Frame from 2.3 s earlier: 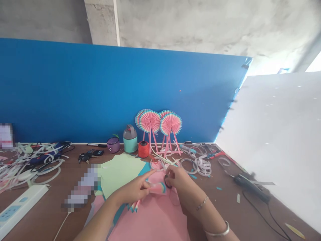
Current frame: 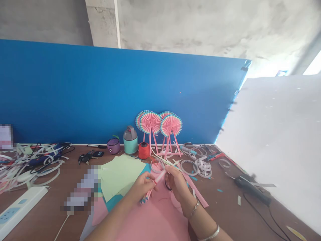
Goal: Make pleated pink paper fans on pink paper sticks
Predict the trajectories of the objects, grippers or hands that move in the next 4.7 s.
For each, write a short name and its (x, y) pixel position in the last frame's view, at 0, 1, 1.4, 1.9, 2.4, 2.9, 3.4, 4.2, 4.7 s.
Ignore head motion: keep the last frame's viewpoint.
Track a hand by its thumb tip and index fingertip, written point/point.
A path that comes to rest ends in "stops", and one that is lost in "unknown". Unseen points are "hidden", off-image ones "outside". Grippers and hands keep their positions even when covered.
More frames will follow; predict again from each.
right hand: (167, 167)/(170, 174) (166, 166)/(167, 169) (157, 176)/(155, 181) (158, 178)/(156, 183) (158, 179)/(156, 184) (159, 180)/(158, 183) (158, 178)/(156, 185) stops

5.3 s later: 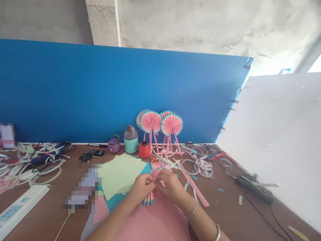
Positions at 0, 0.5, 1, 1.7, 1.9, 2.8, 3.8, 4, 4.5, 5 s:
pleated pink paper fan with teal edge: (153, 183) (154, 184) (154, 185) (150, 181) (149, 177) (152, 175) (150, 175) (151, 178) (153, 181) (156, 177)
left hand: (154, 185)/(152, 185) (154, 185)/(152, 185) (153, 187)/(151, 185) (152, 178)/(150, 180) (152, 173)/(150, 178) (154, 172)/(156, 172) (153, 171)/(153, 175) (154, 172)/(152, 181) (154, 174)/(155, 179) (151, 169)/(154, 168)
right hand: (161, 183)/(157, 185) (162, 183)/(158, 186) (161, 183)/(157, 186) (185, 159)/(186, 162) (191, 157)/(190, 162) (155, 175)/(157, 187) (160, 176)/(157, 176) (157, 177)/(154, 180) (158, 178)/(155, 181) (156, 181)/(153, 172)

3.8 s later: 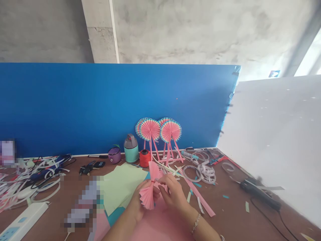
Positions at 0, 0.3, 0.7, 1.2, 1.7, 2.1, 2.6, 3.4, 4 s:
pleated pink paper fan with teal edge: (151, 185) (153, 188) (155, 191) (158, 187) (160, 179) stops
left hand: (154, 180)/(155, 185) (155, 181)/(154, 191) (155, 183)/(157, 188) (152, 178)/(156, 177) (155, 182)/(157, 183) (155, 181)/(159, 184) (159, 184)/(162, 184) (159, 184)/(162, 187) (158, 184)/(162, 192)
right hand: (162, 185)/(158, 185) (159, 186)/(156, 189) (160, 188)/(157, 191) (158, 190)/(154, 182) (158, 188)/(156, 181) (159, 187)/(159, 179) (159, 185)/(158, 176) (159, 186)/(157, 176) (160, 185)/(157, 182)

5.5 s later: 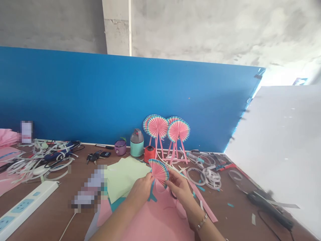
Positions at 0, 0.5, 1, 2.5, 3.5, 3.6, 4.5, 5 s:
pleated pink paper fan with teal edge: (159, 171) (159, 173) (159, 178) (159, 183) stops
left hand: (151, 178)/(152, 181) (150, 179)/(152, 183) (151, 182)/(152, 185) (151, 183)/(152, 187) stops
right hand: (165, 180)/(163, 169) (165, 183)/(163, 170) (167, 181)/(165, 168) (171, 181)/(165, 182) (169, 182)/(165, 180) (169, 181)/(166, 181) (170, 181)/(165, 182) (171, 180)/(168, 182)

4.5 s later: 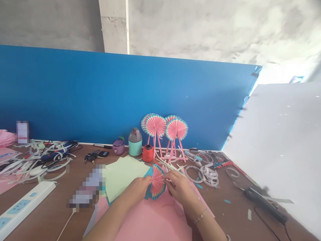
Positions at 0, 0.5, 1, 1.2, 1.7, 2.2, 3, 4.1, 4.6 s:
left hand: (150, 182)/(150, 188) (150, 182)/(150, 187) (151, 181)/(149, 188) (150, 182)/(149, 188) (150, 182)/(150, 187) (150, 182)/(149, 188) (150, 182)/(149, 188) (150, 182)/(150, 189) (152, 179)/(154, 180)

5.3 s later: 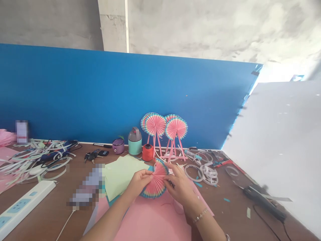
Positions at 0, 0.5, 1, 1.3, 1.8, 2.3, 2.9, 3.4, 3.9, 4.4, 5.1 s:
pleated pink paper fan with teal edge: (156, 180) (155, 183) (155, 183) (156, 183) (157, 184) (157, 184) (158, 185) (157, 184) (156, 179) (156, 176) (155, 171)
right hand: (167, 179)/(165, 182) (164, 180)/(162, 184) (165, 180)/(162, 185) (162, 179)/(158, 181) (162, 178)/(159, 180) (162, 179)/(159, 182) (163, 180)/(159, 183) (163, 178)/(159, 181) (164, 177)/(161, 181) (169, 172)/(166, 174) (167, 171)/(165, 176)

